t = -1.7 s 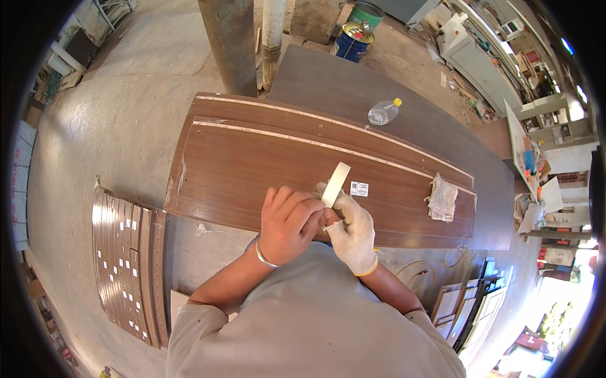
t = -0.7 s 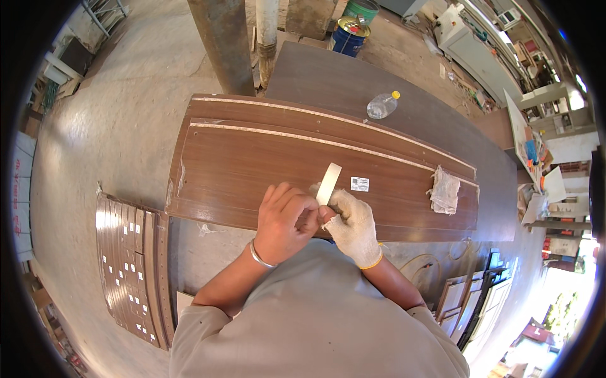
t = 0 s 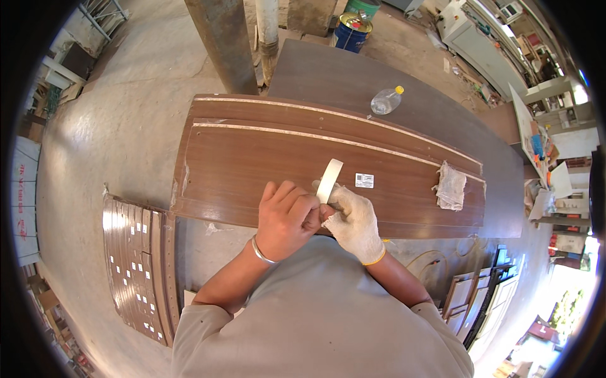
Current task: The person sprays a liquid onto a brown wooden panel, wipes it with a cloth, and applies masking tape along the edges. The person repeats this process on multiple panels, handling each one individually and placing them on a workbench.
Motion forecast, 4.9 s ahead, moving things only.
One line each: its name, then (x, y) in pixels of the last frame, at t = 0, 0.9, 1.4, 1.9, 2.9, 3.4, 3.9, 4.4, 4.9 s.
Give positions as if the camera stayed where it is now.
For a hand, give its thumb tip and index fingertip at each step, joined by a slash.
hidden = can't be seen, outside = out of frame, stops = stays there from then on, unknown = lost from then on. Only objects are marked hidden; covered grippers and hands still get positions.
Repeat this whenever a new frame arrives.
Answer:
roll of masking tape: (329, 181) (319, 203) (308, 204) (295, 206) (259, 183) (236, 178) (238, 179) (233, 180) (255, 179)
left hand: (321, 204)/(313, 207) (307, 214)/(309, 213) (298, 213)/(298, 208) (291, 217)/(294, 199) (248, 189)/(247, 181) (230, 185)/(227, 178) (230, 181)/(229, 176) (227, 174)/(226, 170) (199, 123)/(201, 125)
right hand: (324, 208)/(322, 199) (325, 197)/(319, 204) (315, 205)/(306, 202) (302, 214)/(290, 203) (260, 198)/(258, 193) (233, 189)/(236, 186) (237, 190)/(240, 188) (236, 178)/(234, 180) (263, 174)/(262, 174)

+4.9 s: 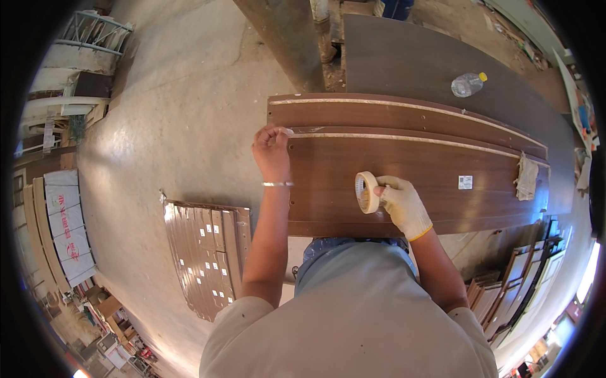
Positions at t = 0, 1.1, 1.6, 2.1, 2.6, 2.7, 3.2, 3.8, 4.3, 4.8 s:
roll of masking tape: (366, 192) (378, 194) (377, 196) (376, 197) (379, 195) (380, 194) (387, 187) (386, 184) (410, 203) (425, 194)
left hand: (283, 132)/(286, 133) (277, 130)/(276, 131) (282, 133)/(277, 134) (275, 130)/(270, 136) (294, 130)/(270, 133) (297, 129)/(271, 132) (279, 121)/(280, 127) (309, 135)/(282, 122) (296, 125)/(297, 123) (360, 154)/(360, 152)
right hand: (377, 188)/(371, 183) (397, 190)/(384, 187) (394, 191)/(382, 189) (394, 191)/(383, 188) (398, 188)/(386, 187) (399, 187)/(387, 186) (408, 180)/(396, 178) (409, 179)/(395, 176) (425, 199)/(414, 196) (435, 197)/(429, 188)

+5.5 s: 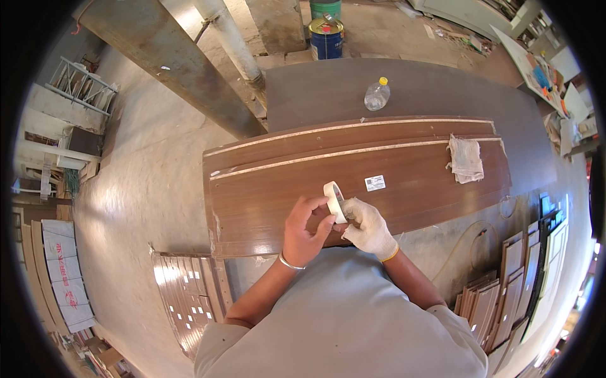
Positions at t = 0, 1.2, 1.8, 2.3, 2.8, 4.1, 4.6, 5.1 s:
roll of masking tape: (335, 202) (342, 203) (347, 210) (374, 237) (442, 251) (490, 244) (483, 245) (483, 247)
left hand: (330, 216)/(327, 202) (331, 218)/(329, 216) (334, 211)/(336, 208) (369, 234)/(373, 232) (440, 253)/(443, 249) (494, 183)/(496, 182) (489, 185)/(491, 185) (489, 185)/(492, 185)
right hand: (343, 229)/(341, 217) (346, 228)/(342, 216) (338, 228)/(342, 220) (366, 245)/(364, 240) (438, 258)/(433, 254) (488, 245)/(486, 246) (483, 244)/(479, 247) (482, 245)/(480, 248)

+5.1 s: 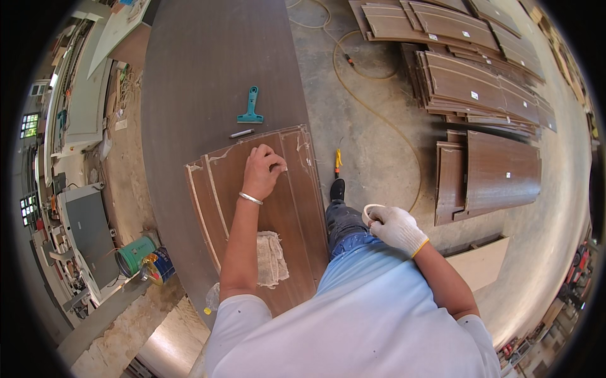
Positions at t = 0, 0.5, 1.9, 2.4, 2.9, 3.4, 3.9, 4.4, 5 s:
roll of masking tape: (375, 215) (375, 216) (382, 220) (412, 234) (409, 248) (376, 286) (356, 353) (347, 366) (317, 377)
left hand: (282, 168)/(282, 163) (283, 166)/(281, 163) (289, 171)/(263, 151) (282, 160)/(264, 143) (303, 212)/(282, 196) (375, 304)/(362, 300) (360, 354)/(348, 356) (354, 364)/(346, 367) outside
right hand: (372, 226)/(376, 226) (373, 227)/(376, 226) (384, 229)/(388, 229) (415, 240)/(412, 240) (413, 251)/(409, 250) (382, 289)/(376, 286) (364, 351)/(356, 351) (359, 366)/(350, 367) (331, 377)/outside

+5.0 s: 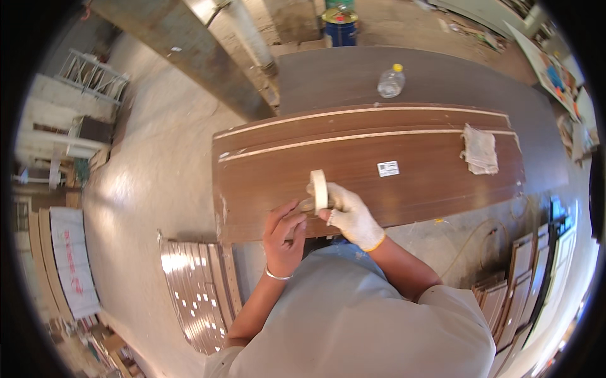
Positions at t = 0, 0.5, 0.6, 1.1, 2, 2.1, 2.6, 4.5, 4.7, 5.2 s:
roll of masking tape: (319, 190) (301, 192) (299, 191) (293, 190) (299, 192) (299, 192) (301, 198) (282, 196) (279, 183) (293, 185)
left hand: (301, 222)/(302, 216) (292, 214)/(289, 204) (291, 210)/(287, 198) (281, 212)/(281, 203) (289, 212)/(286, 207) (287, 212)/(284, 209) (289, 213)/(283, 200) (273, 187)/(263, 175) (272, 174)/(263, 164) (234, 129)/(226, 123)
right hand: (323, 216)/(310, 191) (308, 219)/(294, 193) (303, 218)/(292, 193) (303, 215)/(290, 198) (304, 217)/(298, 205) (305, 219)/(298, 209) (306, 215)/(301, 206) (278, 183)/(275, 192) (278, 171)/(276, 183) (303, 175)/(299, 186)

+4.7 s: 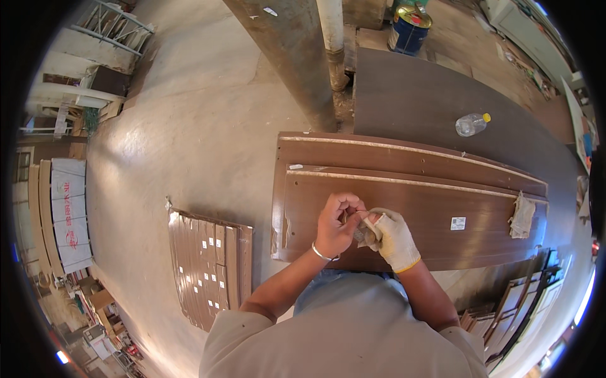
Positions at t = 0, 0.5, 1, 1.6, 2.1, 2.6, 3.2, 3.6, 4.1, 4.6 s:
left hand: (364, 215)/(358, 203) (313, 137)/(303, 125) (306, 138)/(299, 129) (300, 138)/(293, 130) (299, 138)/(297, 132) (300, 136)/(287, 132) (286, 132)/(284, 130) (300, 137)/(291, 132) (299, 137)/(290, 132) (297, 136)/(296, 131)
right hand: (374, 215)/(365, 224) (395, 222)/(384, 229) (379, 217)/(369, 227) (383, 220)/(373, 227) (385, 220)/(375, 226) (386, 220)/(375, 226) (393, 219)/(382, 227) stops

